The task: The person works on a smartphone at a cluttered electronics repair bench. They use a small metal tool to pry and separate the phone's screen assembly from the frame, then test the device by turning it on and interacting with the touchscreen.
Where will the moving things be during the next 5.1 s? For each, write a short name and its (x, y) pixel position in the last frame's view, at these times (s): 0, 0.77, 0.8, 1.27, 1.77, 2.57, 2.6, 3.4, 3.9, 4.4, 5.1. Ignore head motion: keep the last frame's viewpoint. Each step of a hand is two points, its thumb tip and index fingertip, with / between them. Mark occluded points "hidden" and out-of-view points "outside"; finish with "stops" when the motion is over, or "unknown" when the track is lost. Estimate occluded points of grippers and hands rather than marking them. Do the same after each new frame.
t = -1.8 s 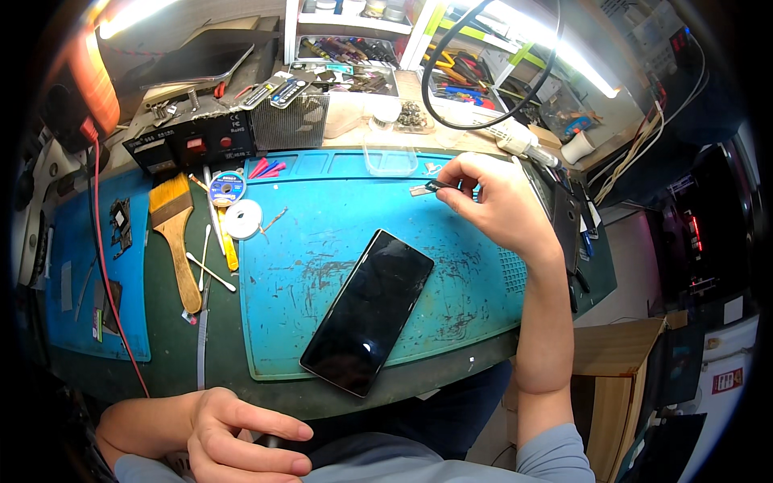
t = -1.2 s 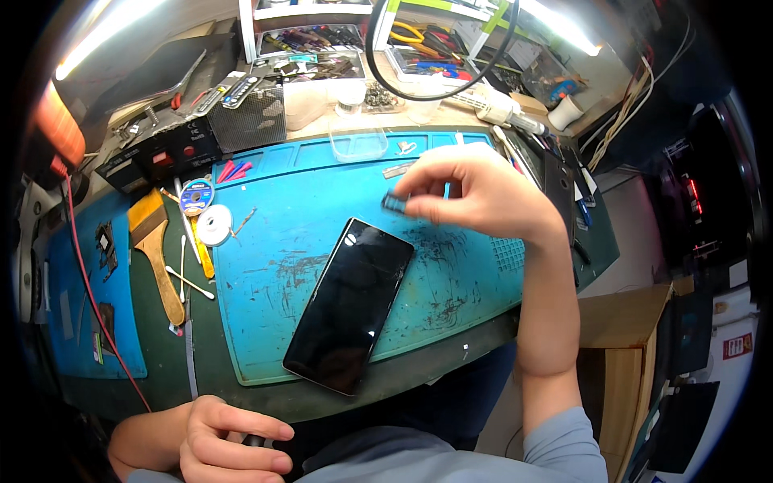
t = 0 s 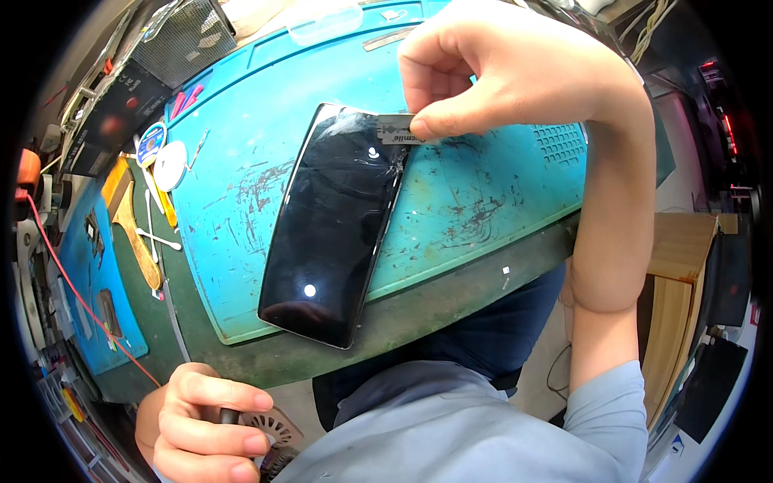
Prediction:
double-edge razor blade: (402, 129) (384, 151) (384, 152) (379, 146) (378, 146) (352, 185) (351, 177) (343, 226) (343, 106) (354, 106) (340, 110)
left hand: outside outside outside (255, 471)/(254, 476) outside outside outside (255, 481)/outside outside outside (256, 471)/(261, 480)
right hand: (434, 136)/(449, 116) (404, 147)/(423, 128) (405, 146)/(422, 126) (406, 145)/(416, 127) (406, 146)/(415, 129) (379, 182)/(391, 164) (378, 179)/(390, 161) (366, 219)/(373, 198) (361, 123)/(380, 112) (365, 109)/(387, 101) (353, 112)/(374, 102)

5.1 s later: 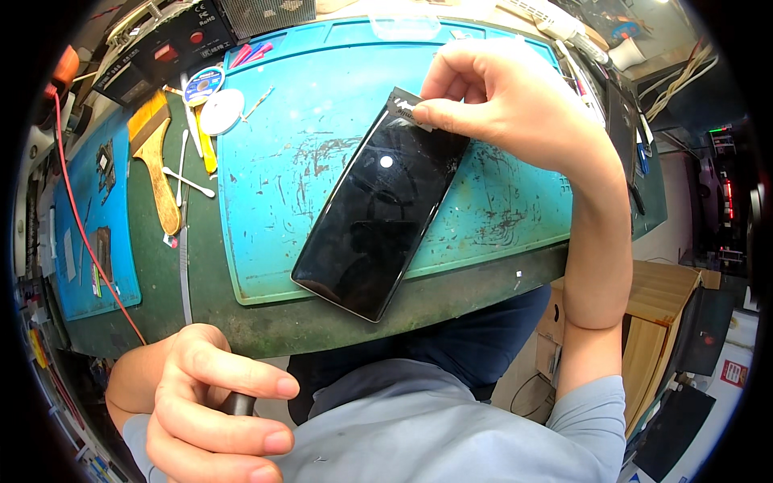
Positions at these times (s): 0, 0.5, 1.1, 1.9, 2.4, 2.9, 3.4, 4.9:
double-edge razor blade: (408, 106) (405, 112) (392, 142) (429, 108) (432, 103) (431, 103) (475, 57) (449, 112)
left hand: (272, 443)/(278, 453) (247, 481)/outside outside outside outside outside outside outside
right hand: (421, 111)/(438, 108) (426, 113)/(438, 105) (416, 139)/(424, 122) (449, 108)/(457, 99) (447, 110)/(456, 100) (440, 111)/(454, 102) (492, 55)/(493, 53) (469, 113)/(458, 100)

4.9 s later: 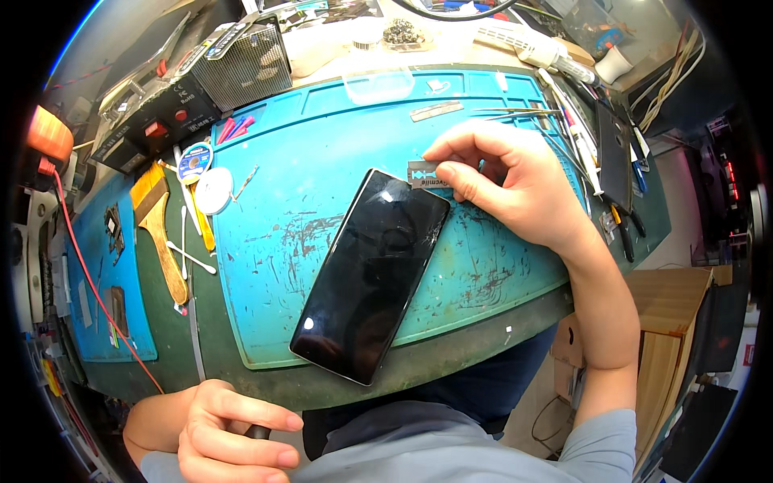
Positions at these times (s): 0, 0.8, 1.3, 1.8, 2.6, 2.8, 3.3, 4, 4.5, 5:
double-edge razor blade: (428, 175) (431, 167) (450, 139) (451, 139) (451, 139) (450, 138) (451, 138) (453, 122) stops
right hand: (447, 174)/(436, 160) (450, 164)/(438, 151) (469, 141)/(466, 130) (467, 146)/(465, 133) (467, 145)/(465, 132) (467, 146)/(465, 133) (467, 146)/(465, 133) (468, 137)/(468, 126) stops

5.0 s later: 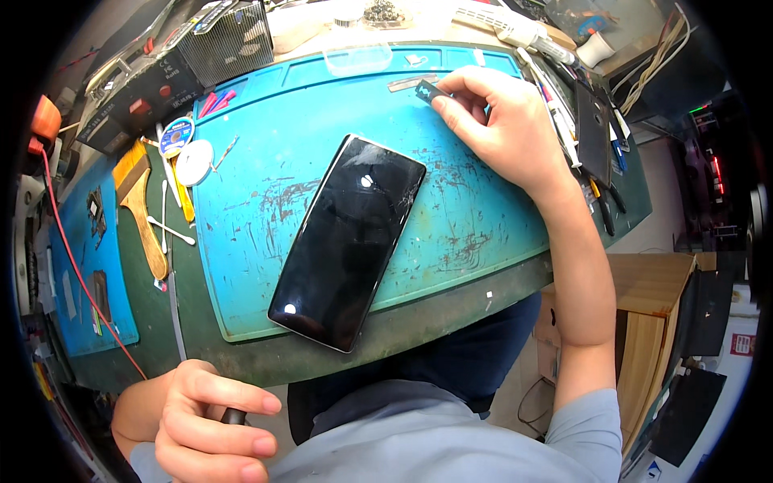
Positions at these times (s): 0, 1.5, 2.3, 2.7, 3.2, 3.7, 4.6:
double-edge razor blade: (430, 93) (294, 285) (291, 306) (292, 301) (295, 304) (306, 298) (296, 306)
right hand: (442, 105)/(445, 94) (319, 275)/(314, 264) (319, 296)/(311, 279) (319, 290)/(303, 274) (322, 294)/(305, 279) (336, 294)/(322, 277) (332, 302)/(316, 293)

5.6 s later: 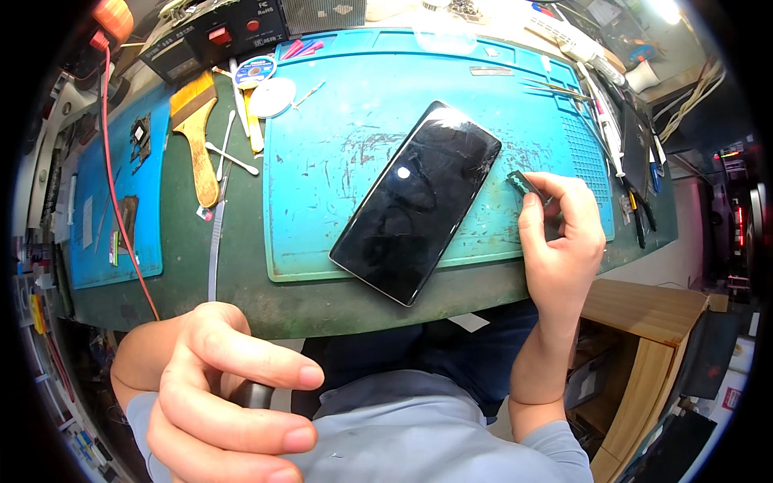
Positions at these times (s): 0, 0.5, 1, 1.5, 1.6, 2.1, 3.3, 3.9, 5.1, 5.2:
double-edge razor blade: (523, 186) (531, 184) (527, 182) (541, 181) (568, 147) (512, 39) (460, 87) (468, 84) (470, 92) (468, 91)
right hand: (533, 201)/(533, 183) (540, 202)/(540, 182) (538, 202)/(537, 182) (550, 193)/(553, 180) (570, 157)/(574, 141) (507, 46)/(511, 41) (472, 88)/(471, 74) (481, 89)/(478, 78) (477, 98)/(477, 89) (477, 97)/(477, 89)

